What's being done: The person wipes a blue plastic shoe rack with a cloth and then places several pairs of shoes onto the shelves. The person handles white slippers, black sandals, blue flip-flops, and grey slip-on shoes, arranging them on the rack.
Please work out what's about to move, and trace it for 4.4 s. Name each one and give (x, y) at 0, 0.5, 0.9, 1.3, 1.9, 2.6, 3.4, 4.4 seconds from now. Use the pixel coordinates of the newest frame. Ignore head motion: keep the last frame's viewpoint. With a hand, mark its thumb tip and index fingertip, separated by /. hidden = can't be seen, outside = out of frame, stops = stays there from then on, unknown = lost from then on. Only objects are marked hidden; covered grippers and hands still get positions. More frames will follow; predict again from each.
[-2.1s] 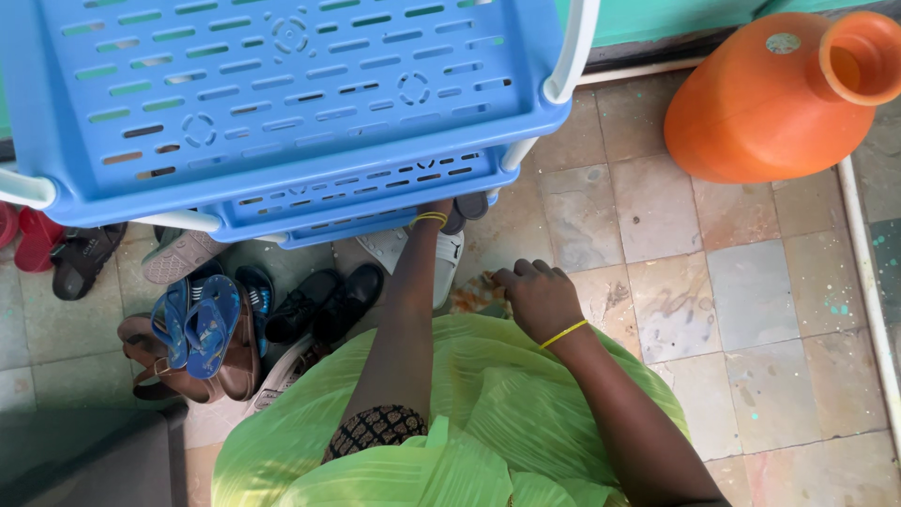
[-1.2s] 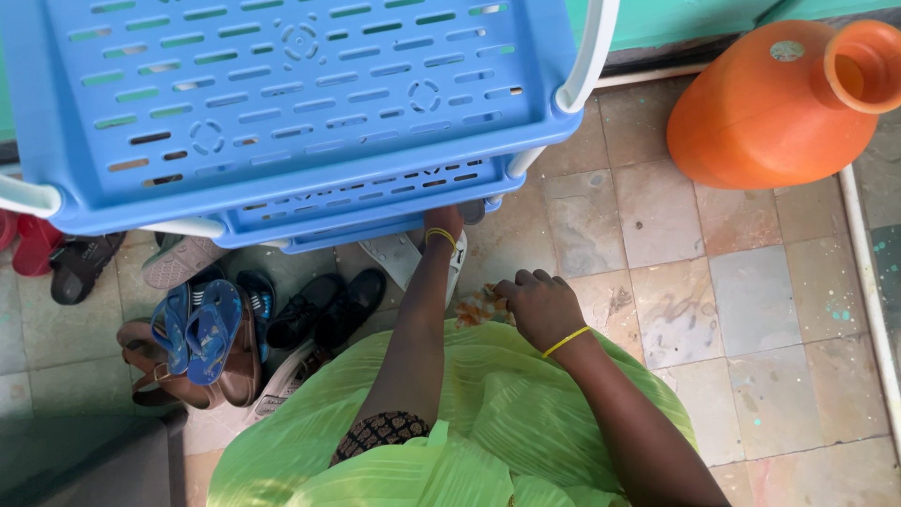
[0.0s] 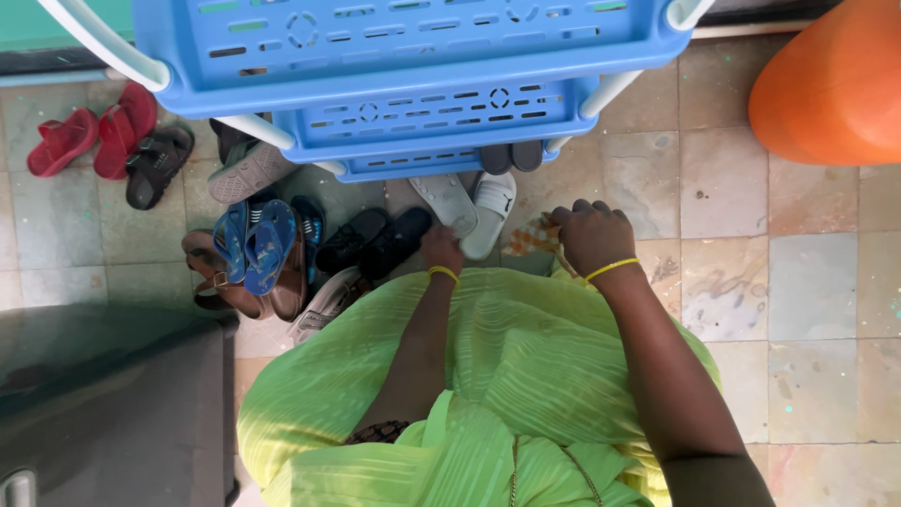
white slide slipper: (445, 201) (431, 193) (384, 197) (385, 191) (391, 206) (449, 203) (453, 203) (402, 197)
white slide slipper: (490, 214) (490, 214) (490, 214) (490, 214) (490, 214) (490, 214) (495, 198) (444, 178)
left hand: (454, 237)/(452, 226) (491, 223)/(473, 185) (414, 225)/(411, 205) (434, 219)/(409, 212) (431, 209)/(422, 199) (438, 209)/(437, 203) (487, 199)/(462, 203) (398, 201)/(432, 164)

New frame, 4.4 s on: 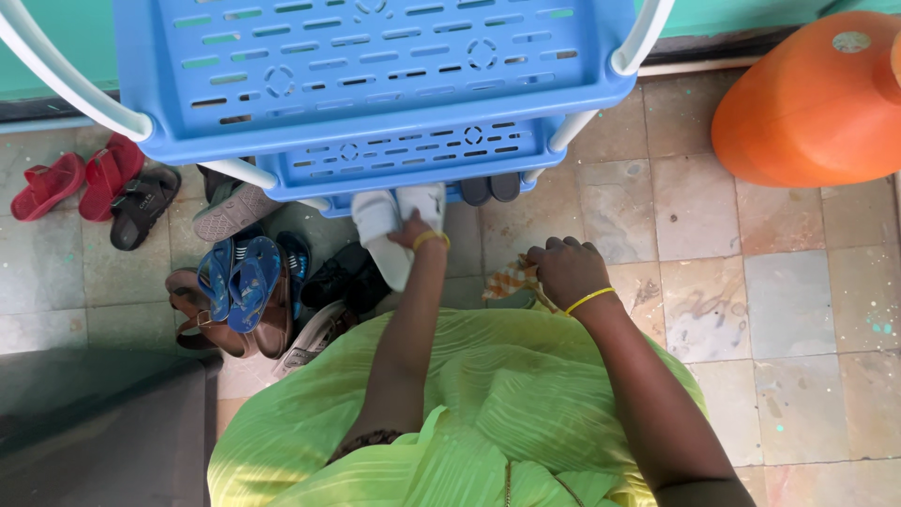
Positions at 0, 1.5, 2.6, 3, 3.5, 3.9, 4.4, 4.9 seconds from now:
orange checked cloth: (511, 280) (510, 278) (511, 298) (525, 312) (517, 319) (506, 322) (508, 319) (519, 313)
white slide slipper: (380, 232) hidden (406, 249) (397, 273) (383, 227) (348, 186) (335, 177) (352, 181)
white slide slipper: (422, 211) hidden (453, 255) (450, 278) (445, 233) (420, 178) (401, 169) (412, 180)
left hand: (379, 234)/(411, 197) (397, 132)/(411, 117) (433, 247)/(428, 232) (430, 265)/(425, 252) (419, 221)/(411, 208) (369, 112)/(376, 94) (342, 109)/(349, 88) (404, 237)/(392, 217)
right hand: (541, 269)/(533, 263) (539, 269)/(530, 263) (534, 277)/(528, 273) (544, 290)/(544, 281) (537, 298)/(535, 285) (528, 305)/(522, 293) (527, 298)/(524, 290) (536, 294)/(540, 287)

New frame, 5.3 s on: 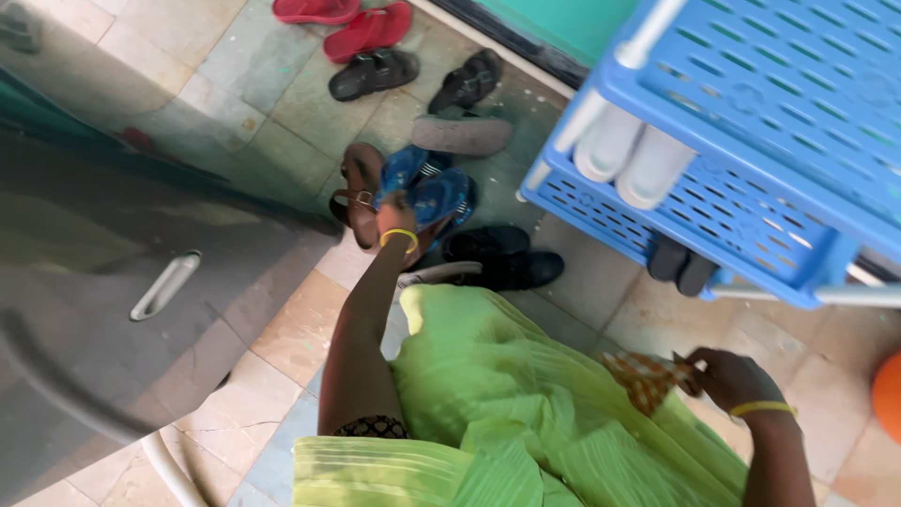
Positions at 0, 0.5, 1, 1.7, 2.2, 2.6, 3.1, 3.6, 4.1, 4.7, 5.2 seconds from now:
orange checked cloth: (648, 377) (509, 249) (347, 207) (344, 237) (386, 265) (529, 315) (650, 362) (643, 387) (637, 364) (642, 353) (644, 355)
brown strapped sandal: (360, 190) (356, 181) (355, 192) (367, 198) (365, 241) (394, 228) (492, 239) (585, 286) (620, 274) (615, 275) (580, 269)
brown strapped sandal: (420, 244) (408, 246) (402, 257) (413, 270) (412, 286) (455, 261) (562, 303) (562, 356) (588, 374) (605, 377) (616, 355)
left hand: (402, 196)/(404, 190) (394, 222)/(377, 200) (391, 221)/(375, 209) (406, 230)/(397, 218) (403, 252)/(392, 241) (425, 253)/(424, 240) (529, 263)/(531, 253) (576, 314)/(590, 307) (617, 349)/(630, 339) (607, 332)/(616, 328) (587, 305)/(598, 302)
right hand: (693, 374)/(688, 368) (563, 266)/(555, 244) (397, 203)/(387, 185) (383, 231)/(373, 216) (425, 257)/(417, 241) (573, 311)/(571, 298) (694, 342)/(694, 332) (687, 331)/(679, 330) (657, 291)/(672, 284) (680, 287)/(680, 275) (642, 287)/(654, 275)

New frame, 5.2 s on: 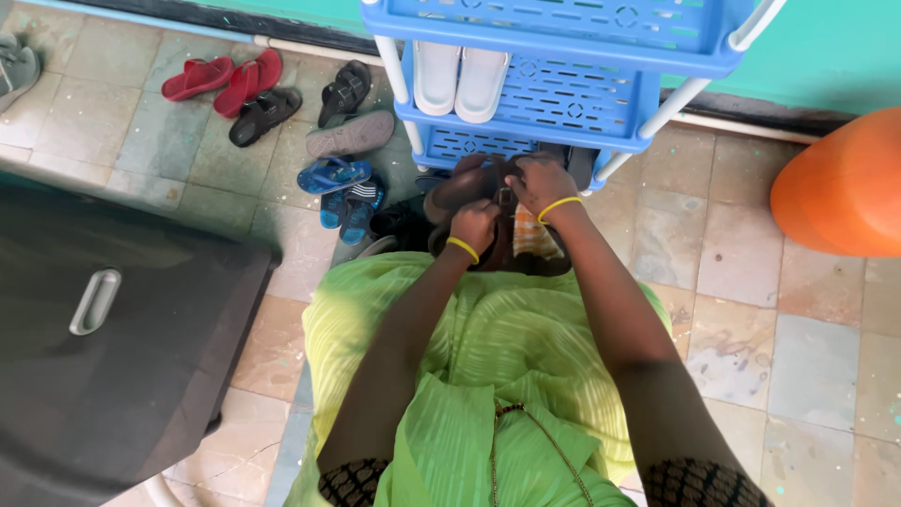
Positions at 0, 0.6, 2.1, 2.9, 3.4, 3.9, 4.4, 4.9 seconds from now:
orange checked cloth: (532, 234) (545, 263) (496, 244) (517, 194) (509, 187) (488, 238) (483, 299) (456, 278)
brown strapped sandal: (465, 187) (442, 154) (440, 146) (433, 142) (461, 145) (472, 146) stops
brown strapped sandal: (518, 246) (492, 158) hidden (500, 154) (497, 148) stops
black lace-up shoe: hidden hidden hidden (393, 194) (393, 194) (393, 194) (393, 194) (411, 202)
left hand: (489, 220)/(496, 213) (473, 152)/(468, 144) (429, 175)/(423, 172) (422, 172)/(416, 172) (461, 123)/(448, 116) (424, 217)/(412, 206) (390, 243)/(382, 237) (403, 231)/(394, 220)
right hand: (506, 177)/(516, 166) (527, 223)/(531, 209) (497, 197)/(503, 199) (527, 145)/(534, 137) (528, 140)/(533, 131) (496, 209)/(509, 197) (471, 263)/(472, 260) (444, 251)/(450, 246)

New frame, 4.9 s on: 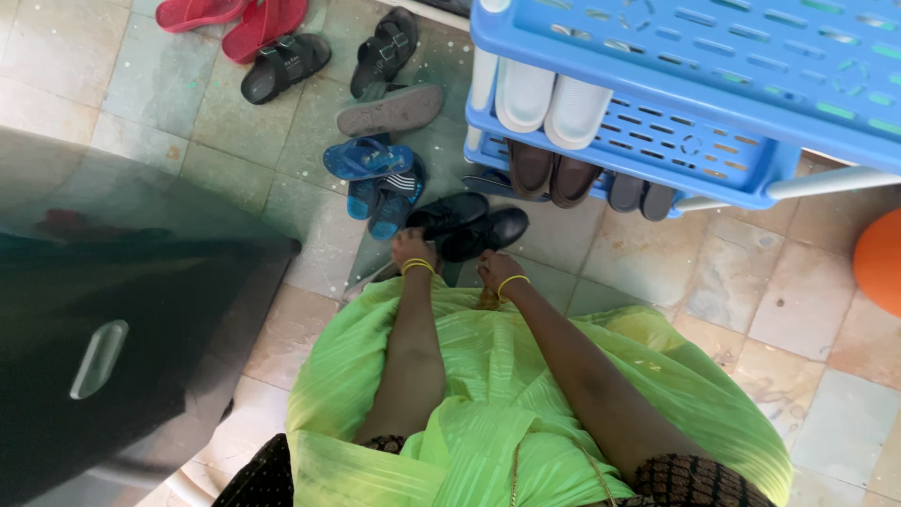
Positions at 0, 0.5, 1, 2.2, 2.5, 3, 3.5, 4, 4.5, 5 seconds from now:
orange checked cloth: (487, 297) (510, 298) (530, 315) hidden hidden (526, 275) (626, 317) (694, 300) (696, 291) (671, 274)
pair of teal striped slides: (384, 199) (384, 199) (384, 199) (394, 178) (405, 171) (458, 201) (659, 249) (685, 173) (671, 164) (695, 148)
black lace-up shoe: (448, 215) (494, 215) (515, 242) stops
black lace-up shoe: (486, 232) (524, 240) (533, 263) (549, 270) stops
left hand: (431, 239)/(422, 224) (500, 256)/(500, 233) (439, 244)/(431, 235) (407, 177)/(377, 179) (398, 166)/(390, 173) (444, 177)/(447, 184) (608, 183)/(604, 191) (673, 80)/(686, 68) (676, 76)/(698, 59) (623, 152)/(623, 143)
right hand: (477, 267)/(482, 259) (500, 273)/(502, 263) (521, 297)/(529, 294) (521, 299)/(526, 297) (519, 296)/(525, 293) (520, 241)/(525, 231) (632, 244)/(667, 207) (727, 242)/(741, 219) (719, 239)/(733, 225) (681, 223)/(692, 206)

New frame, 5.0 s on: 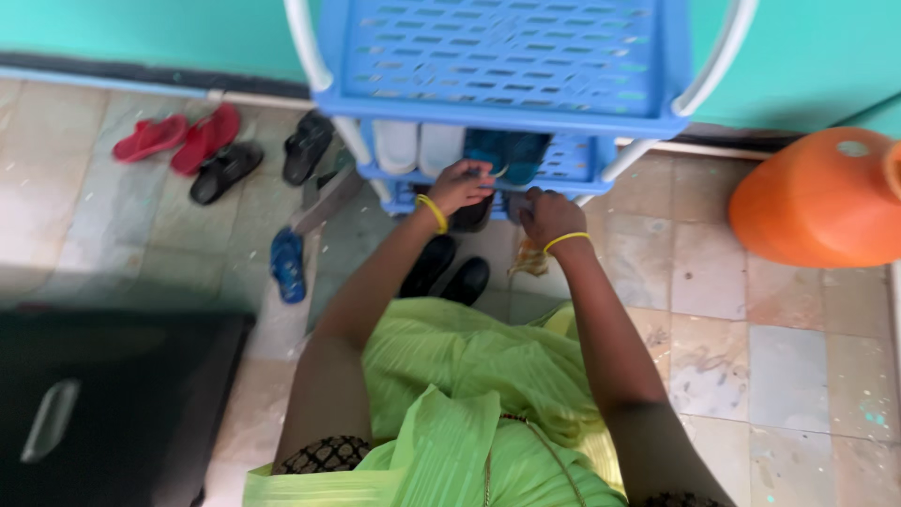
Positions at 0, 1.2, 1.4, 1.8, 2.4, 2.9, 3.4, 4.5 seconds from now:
orange checked cloth: (529, 259) (505, 317) (497, 321) hidden hidden hidden hidden hidden
grey sandal with flower: (327, 199) (327, 199) (327, 199) (327, 199) (333, 206) (353, 213) (379, 219) (370, 217)
grey sandal with flower: (334, 307) (334, 307) (334, 307) (334, 307) (334, 307) (334, 307) (334, 307) (370, 254)
left hand: (481, 175)/(484, 169) (319, 319)/(294, 306) (323, 297)/(296, 289) (395, 350)/(396, 341) (307, 236)/(290, 225) (342, 228)/(335, 226) (367, 246)/(368, 238) (374, 241)/(371, 211)
right hand: (522, 214)/(530, 201) (488, 286)/(492, 275) (484, 293)/(487, 280) (467, 358)/(461, 333) (477, 363)/(474, 347) (460, 274)/(460, 272) (422, 305)/(418, 282) (441, 306)/(443, 293)

